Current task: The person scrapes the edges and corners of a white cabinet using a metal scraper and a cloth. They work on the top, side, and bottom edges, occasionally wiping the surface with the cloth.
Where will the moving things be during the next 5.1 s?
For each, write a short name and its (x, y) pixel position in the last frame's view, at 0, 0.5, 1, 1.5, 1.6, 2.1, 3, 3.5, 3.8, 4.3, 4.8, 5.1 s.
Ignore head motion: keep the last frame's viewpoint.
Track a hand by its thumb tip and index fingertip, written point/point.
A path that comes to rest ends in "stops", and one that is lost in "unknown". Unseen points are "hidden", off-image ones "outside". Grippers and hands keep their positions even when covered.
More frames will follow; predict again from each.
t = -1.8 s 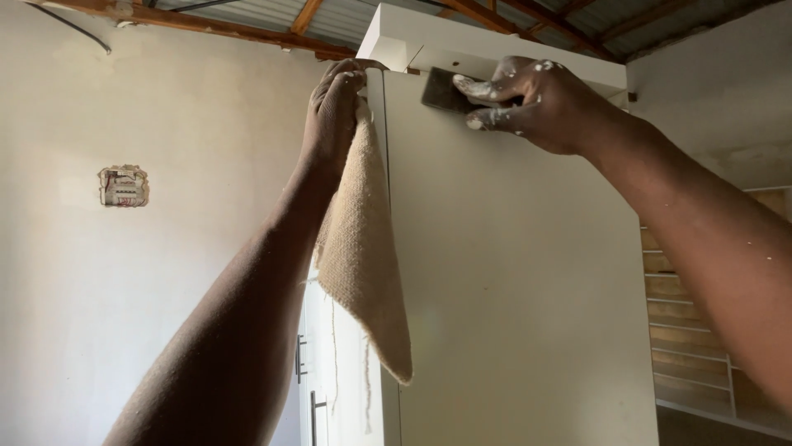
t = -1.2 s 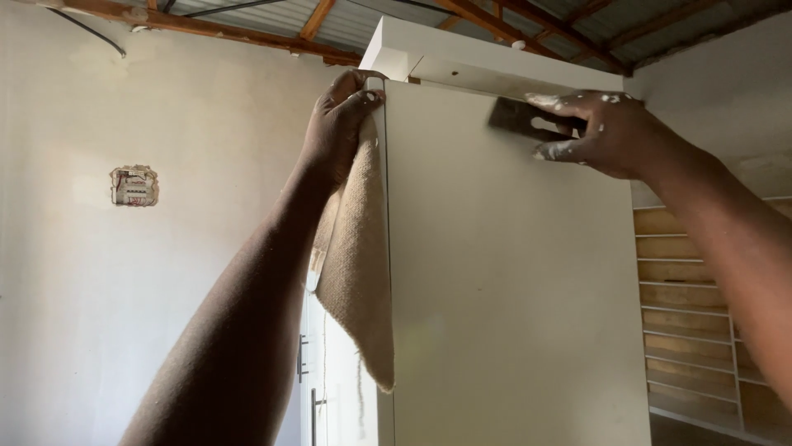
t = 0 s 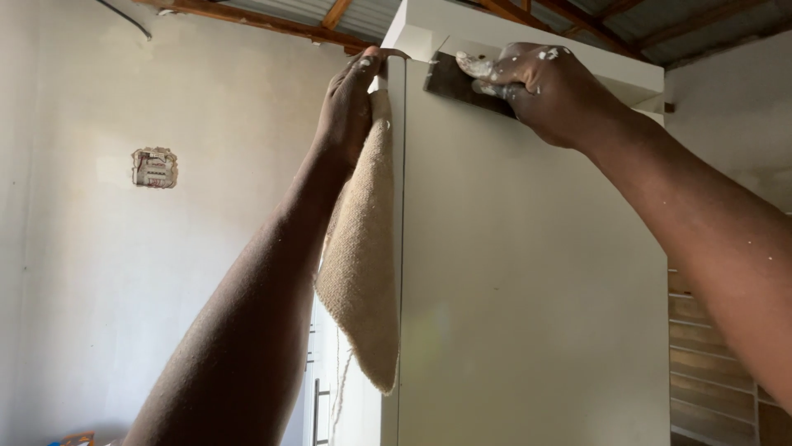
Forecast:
beige cloth: (361, 254) (364, 252) (373, 221) (376, 225) (377, 229) (389, 223) (380, 210) (405, 231) (333, 170) (433, 145) (467, 138) (467, 138)
metal scraper: (473, 87) (465, 76) (473, 101) (532, 154) (540, 171) (498, 141) (475, 143) (479, 160) (528, 182) (649, 200) (677, 193) (666, 186)
left hand: (372, 57)/(397, 63) (377, 52)/(394, 68) (425, 82)/(403, 74) (429, 58)/(416, 72) (434, 72)/(421, 93) (398, 67)/(421, 74) (395, 59)/(425, 73) (431, 64)/(408, 44) (479, 82)/(459, 64) (569, 91)/(555, 86) (593, 89)/(570, 88) (597, 82)/(578, 83)
right hand: (498, 86)/(466, 74) (509, 74)/(466, 71) (521, 109)/(477, 94) (559, 160)/(534, 133) (550, 157)/(530, 129) (492, 111)/(484, 87) (473, 113)/(462, 85) (479, 131)/(473, 102) (543, 164)/(528, 127) (659, 170)/(646, 148) (688, 175)/(664, 152) (678, 167)/(658, 142)

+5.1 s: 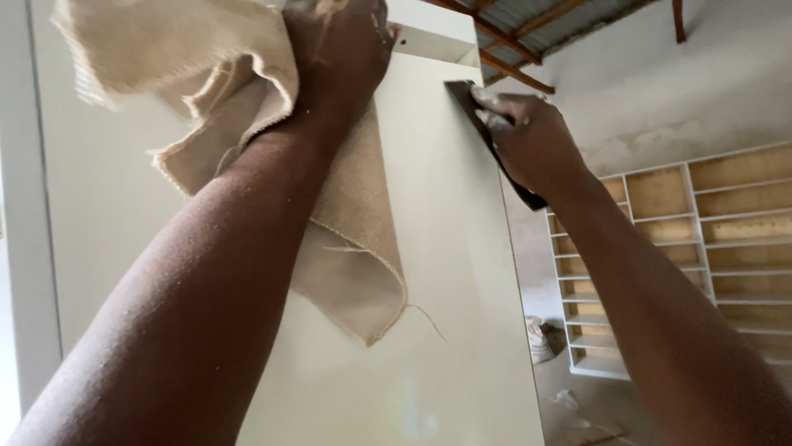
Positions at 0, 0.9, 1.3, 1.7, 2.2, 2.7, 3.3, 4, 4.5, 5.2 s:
beige cloth: (254, 111) (356, 203) (334, 151) (333, 136) (263, 153) (221, 134) (156, 145) (153, 181) (181, 221) (382, 216)
metal scraper: (493, 144) (504, 54) (489, 39) (437, 39) (462, 43) (357, 16) outside outside (422, 5) (510, 55)
left hand: (398, 25)/(375, 27) (392, 112)/(358, 86) (289, 46)/(309, 28) (274, 43)/(294, 37) (232, 25)/(200, 15) outside outside (60, 35)/(58, 8) outside/(194, 49) (450, 77)/(440, 93)
right hand: (496, 118)/(476, 92) (507, 62)/(515, 33) (502, 48)/(503, 25) (449, 46)/(446, 19) (479, 48)/(482, 25) (386, 28)/(383, 10) outside outside (438, 13)/outside (513, 59)/(523, 50)

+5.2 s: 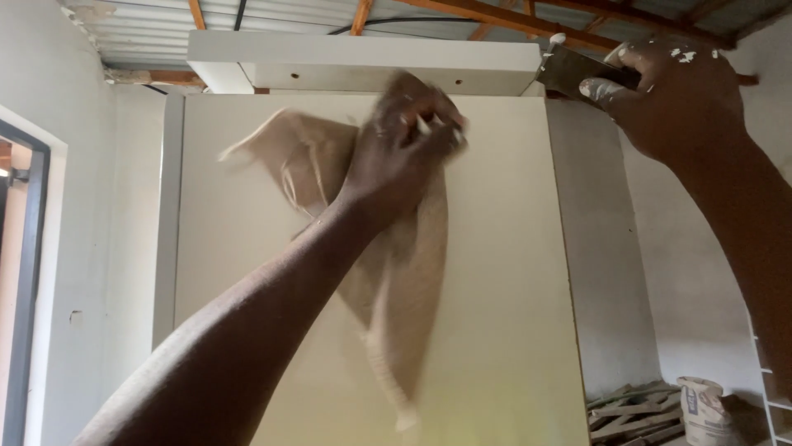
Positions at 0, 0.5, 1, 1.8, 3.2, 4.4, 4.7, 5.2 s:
beige cloth: (390, 254) (453, 193) (510, 200) (454, 165) (256, 111) (303, 123) (273, 114) (511, 247)
metal scraper: (588, 77) (614, 96) (626, 96) (510, 63) (551, 68) (586, 92) (594, 92) (603, 152)
left hand: (456, 128)/(451, 142) (440, 84)/(435, 75) (533, 113)/(518, 99) (474, 91)/(450, 91) (382, 62)/(325, 83) (286, 68)/(266, 99) (228, 71)/(215, 94) (556, 249)/(556, 192)
right hand: (586, 83)/(609, 68) (621, 103)/(636, 99) (629, 104)/(652, 101) (503, 63)/(526, 72) (550, 73)/(566, 80) (588, 97)/(607, 102) (600, 99)/(618, 100) (593, 134)/(597, 147)

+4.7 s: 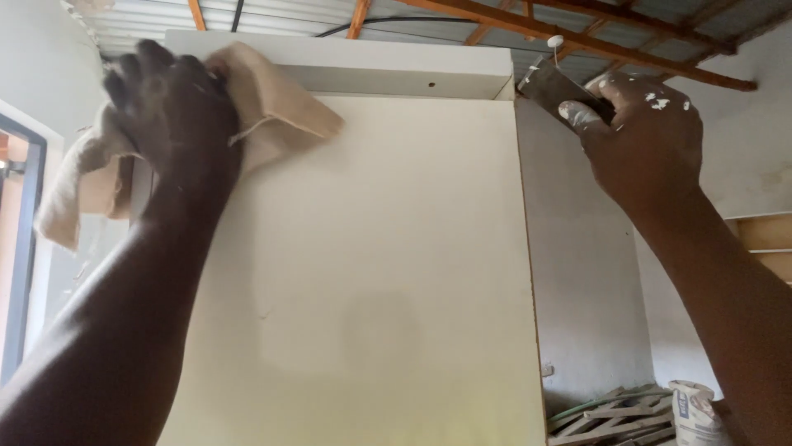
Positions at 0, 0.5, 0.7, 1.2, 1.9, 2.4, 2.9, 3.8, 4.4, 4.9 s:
beige cloth: (254, 111) (484, 247) (481, 278) (409, 306) (344, 226) (277, 214) (278, 203) (284, 205) (292, 203) (283, 204)
metal scraper: (567, 97) (574, 156) (579, 183) (542, 160) (556, 165) (587, 159) (467, 121) (517, 122) (483, 127) (583, 136)
left hand: (208, 68)/(196, 91) (527, 250)/(527, 194) (486, 239)/(500, 219) (446, 223)/(440, 228) (377, 122)/(355, 103) (300, 100)/(303, 107) (290, 106)/(299, 115) (286, 85)/(290, 124) (295, 91)/(298, 115) (288, 102)/(294, 120)
right hand: (571, 104)/(591, 105) (562, 138)/(569, 151) (550, 151)/(564, 181) (511, 130)/(535, 135) (518, 138)/(537, 132) (543, 144)/(560, 143) (429, 111)/(454, 115) (518, 109)/(491, 111) (448, 122)/(491, 135) (554, 125)/(586, 138)

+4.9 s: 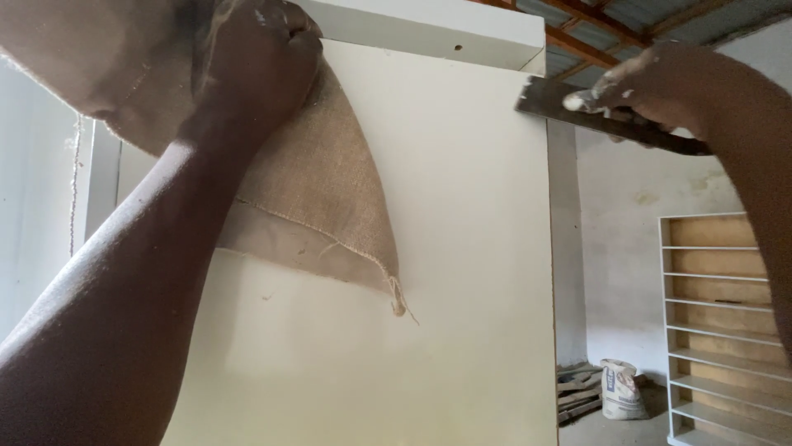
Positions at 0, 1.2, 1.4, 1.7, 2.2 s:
beige cloth: (278, 167) (239, 170) (437, 261) (456, 139) (189, 56)
metal scraper: (609, 118) (528, 100) (565, 84) (590, 77) (534, 84)
left hand: (294, 43)/(299, 67) (323, 139)/(315, 122) (476, 250)/(448, 218) (395, 184)/(365, 177) (193, 39)/(182, 82)
right hand: (580, 104)/(611, 121) (516, 87)/(561, 121) (555, 76)/(603, 115) (585, 66)/(621, 99) (530, 73)/(575, 116)

